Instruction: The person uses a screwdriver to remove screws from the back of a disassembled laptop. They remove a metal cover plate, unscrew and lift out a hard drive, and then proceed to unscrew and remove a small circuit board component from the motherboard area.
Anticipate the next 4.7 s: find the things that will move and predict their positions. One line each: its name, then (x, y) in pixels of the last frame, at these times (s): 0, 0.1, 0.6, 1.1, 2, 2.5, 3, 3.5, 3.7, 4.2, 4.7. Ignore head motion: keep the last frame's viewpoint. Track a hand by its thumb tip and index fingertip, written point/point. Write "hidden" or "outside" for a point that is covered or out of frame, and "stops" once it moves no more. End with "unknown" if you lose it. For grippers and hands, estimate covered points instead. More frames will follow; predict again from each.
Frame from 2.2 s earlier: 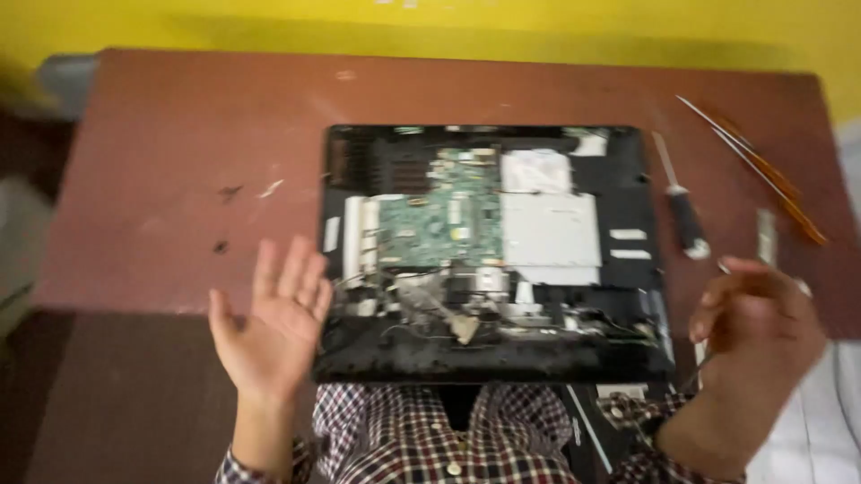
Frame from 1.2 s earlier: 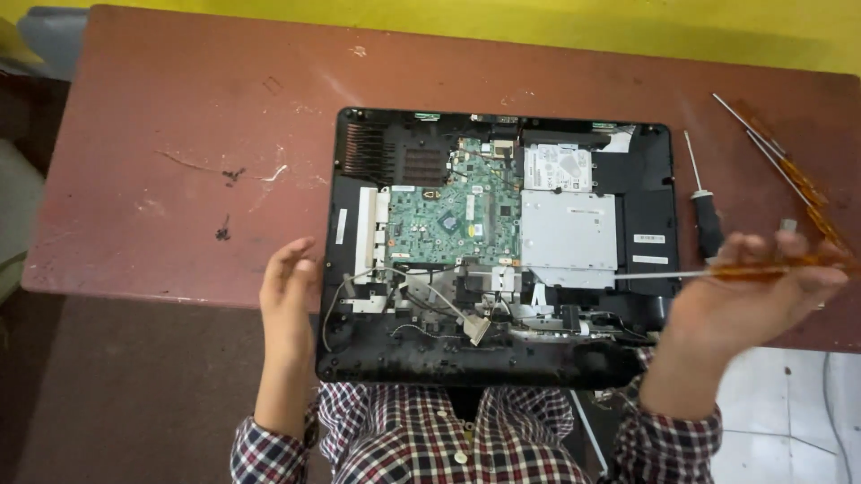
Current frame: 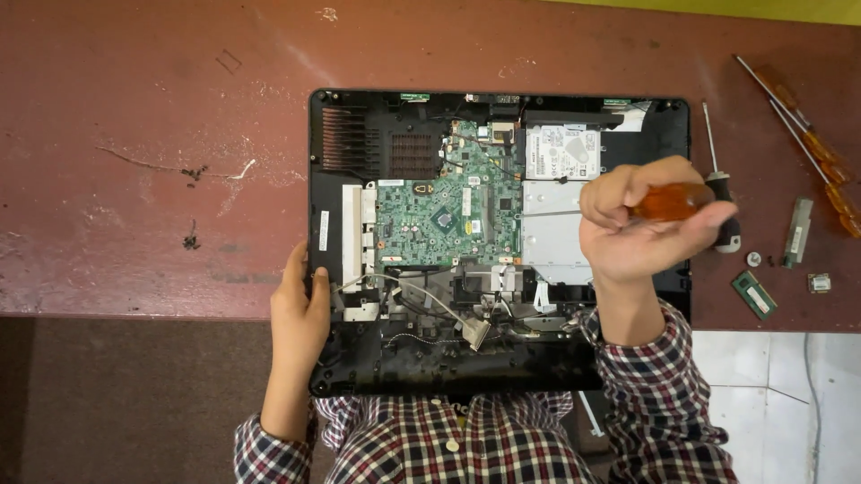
orange-handled screwdriver: (652, 204) (638, 204) (615, 217) (630, 189) (623, 188) (627, 169) (603, 167) (619, 182) (592, 195) (589, 212) (583, 201)
left hand: (318, 272)/(310, 241) (319, 273)/(309, 242) (319, 273)/(310, 242) (321, 272)/(304, 242) (319, 273)/(306, 246) (319, 271)/(306, 241) (321, 273)/(307, 243) (335, 272)/(292, 220) (483, 248)/(498, 189) (653, 260)/(610, 213) (624, 251)/(586, 215)
right hand: (723, 210)/(630, 204) (700, 202)/(613, 201) (691, 189)/(660, 222) (713, 141)/(641, 194) (698, 146)/(607, 189) (741, 186)/(600, 134) (692, 159)/(573, 148) (674, 178)/(582, 201) (612, 188)/(571, 197) (567, 214)/(550, 224) (564, 218)/(586, 181)

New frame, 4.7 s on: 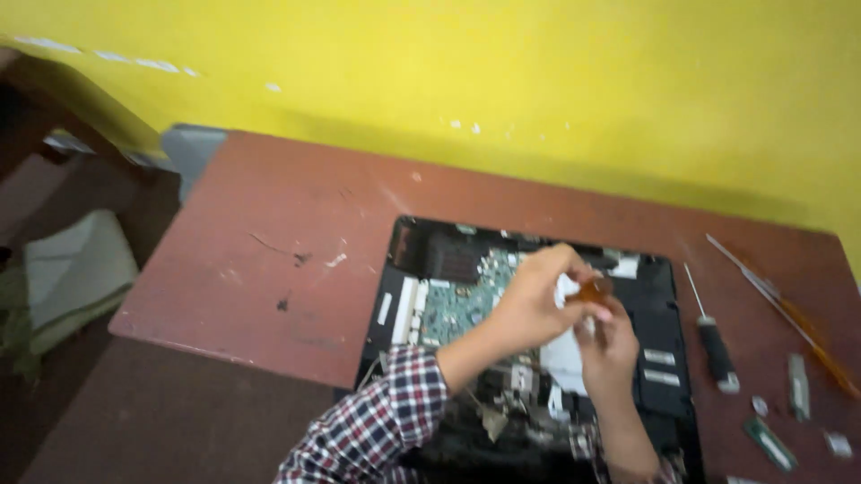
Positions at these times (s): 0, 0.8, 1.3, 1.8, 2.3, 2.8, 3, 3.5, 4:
orange-handled screwdriver: (588, 294) (593, 289) (590, 284) (600, 296) (591, 308) (624, 311) (614, 311) (663, 314) (691, 323)
left hand: (610, 312)/(584, 286) (596, 307)/(610, 272) (611, 309)/(594, 271) (612, 309)/(612, 287) (604, 330)/(599, 289) (617, 321)/(642, 287) (604, 308)/(619, 291) (527, 328)/(529, 318) (538, 330)/(545, 323)
right hand: (577, 318)/(594, 294) (583, 316)/(588, 290) (575, 303)/(579, 280) (582, 316)/(578, 297) (559, 324)/(564, 316) (582, 317)/(574, 328) (580, 314)/(570, 316) (595, 314)/(584, 315) (610, 318)/(600, 317)

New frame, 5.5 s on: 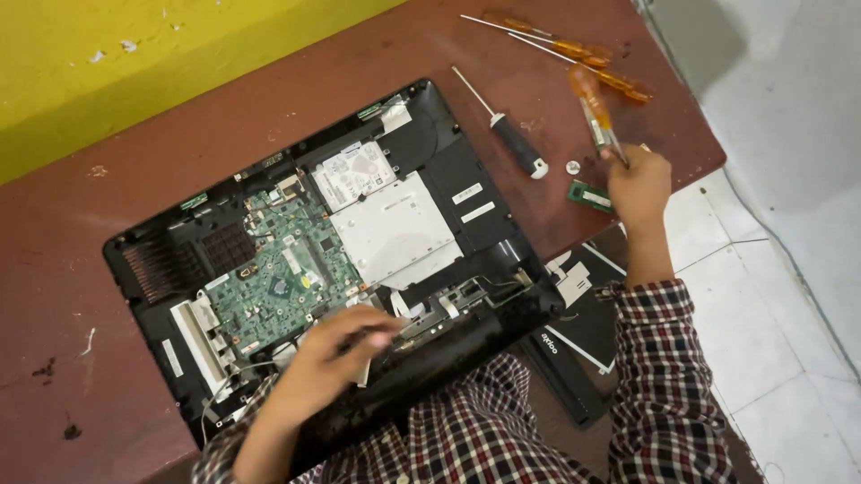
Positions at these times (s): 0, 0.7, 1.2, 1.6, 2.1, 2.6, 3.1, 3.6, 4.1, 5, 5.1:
orange-handled screwdriver: (595, 108) (613, 111) (500, 205) (513, 203) (495, 184) (489, 175) (483, 167) (551, 140) (648, 195) (588, 262) (592, 273)
opened black laptop chassis: (330, 266) (330, 266) (330, 266) (331, 287) (326, 293) (331, 287) (329, 291) (353, 286) (352, 280) (362, 272) (368, 268)
silver metal optical drive: (397, 231) (397, 231) (397, 231) (393, 232) (390, 232) (413, 223) (429, 214) (474, 175) (564, 224) (531, 222) (531, 222)
left hand: (385, 338)/(403, 324) (327, 310)/(320, 289) (369, 311)/(333, 272) (383, 309)/(336, 263) (390, 317)/(360, 275) (416, 297)/(389, 260) (450, 286)/(416, 248) (537, 350)/(523, 284) (525, 326)/(536, 283) (518, 349)/(533, 307) (531, 338)/(545, 309)
right hand: (608, 153)/(608, 162) (616, 154)/(612, 147) (516, 245)/(521, 229) (524, 260)/(518, 230) (520, 226)/(515, 212) (504, 225)/(501, 214) (498, 205)/(492, 222) (547, 190)/(549, 203) (632, 225)/(645, 240) (584, 272)/(574, 275) (586, 281)/(575, 277)

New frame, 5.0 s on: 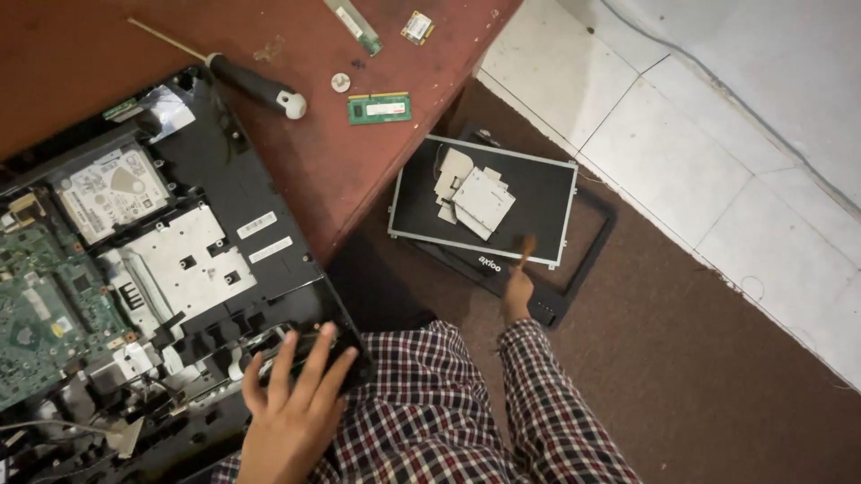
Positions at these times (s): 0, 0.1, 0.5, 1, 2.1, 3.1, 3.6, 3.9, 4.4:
orange-handled screwdriver: (525, 254) (529, 266) (633, 137) (320, 290) (276, 481) (196, 460) (199, 445) (191, 447) (130, 459)
opened black laptop chassis: (101, 316) (89, 318) (52, 382) (91, 346) (40, 308) stops
left hand: (340, 394)/(351, 351) (337, 392)/(360, 355) (337, 430)/(348, 393) outside outside (235, 418)/(193, 386) (234, 417)/(199, 389) stops
right hand: (518, 265)/(509, 267) (522, 274)/(511, 269) (573, 157)/(571, 151) (237, 291)/(262, 272) (230, 477)/(227, 469) (214, 447)/(195, 473) (190, 460)/(236, 432) (192, 461)/(212, 435) (152, 431)/(80, 465)

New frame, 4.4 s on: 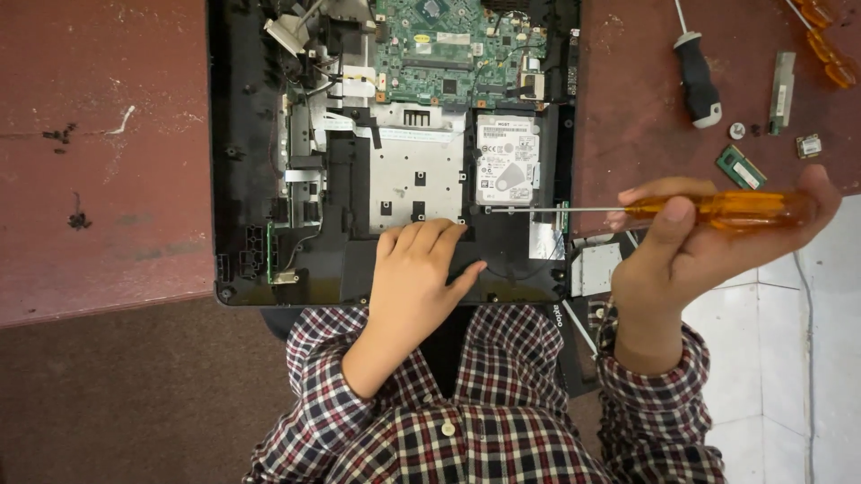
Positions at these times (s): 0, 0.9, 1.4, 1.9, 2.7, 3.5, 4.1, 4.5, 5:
orange-handled screwdriver: (673, 210) (624, 198) (617, 225) (629, 225) (634, 202) (596, 198) (593, 207) (584, 199) (650, 193)
left hand: (482, 263)/(461, 229) (480, 261)/(460, 227) (481, 260)/(461, 227) (480, 260)/(460, 228) (481, 262)/(462, 228) (529, 205)/(526, 212) (519, 203)/(535, 216) (511, 207)/(533, 212) (506, 209)/(518, 188)
right hand: (694, 194)/(797, 166) (663, 233)/(616, 174) (644, 277)/(681, 220) (671, 270)/(681, 218) (782, 249)/(633, 157) (649, 156)/(597, 142) (626, 270)/(789, 102) (644, 224)/(608, 167) (664, 202)/(739, 131)

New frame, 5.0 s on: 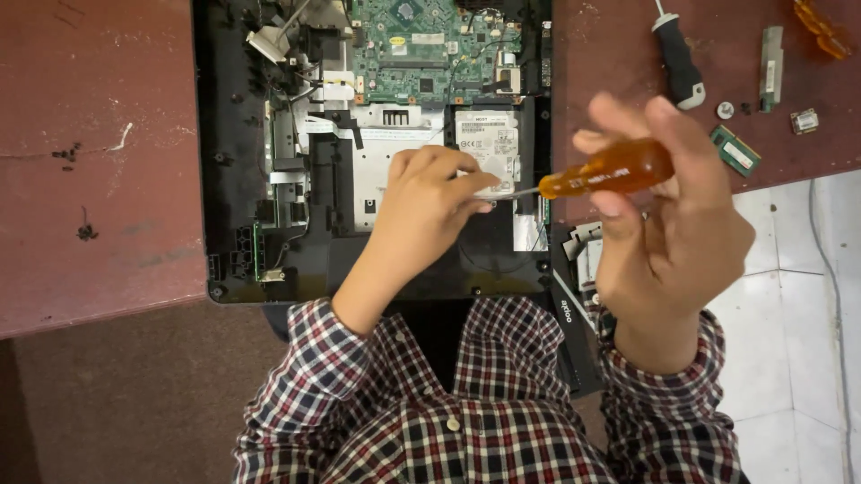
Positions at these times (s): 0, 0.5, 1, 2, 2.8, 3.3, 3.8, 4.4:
orange-handled screwdriver: (588, 176) (598, 192) (623, 195) (569, 218) (589, 210) (642, 208) (754, 223) (743, 228)
left hand: (484, 203)/(494, 181) (456, 190)/(458, 203) (453, 179)/(461, 199) (459, 186)/(460, 206) (478, 202)/(473, 200) (466, 185)/(465, 211) (477, 228)/(451, 210) (459, 185)/(462, 204)
right hand: (604, 184)/(664, 109) (604, 215)/(650, 121) (649, 221)/(702, 124) (596, 275)/(591, 209) (629, 233)/(662, 182) (675, 227)/(717, 179) (824, 254)/outside (802, 255)/outside

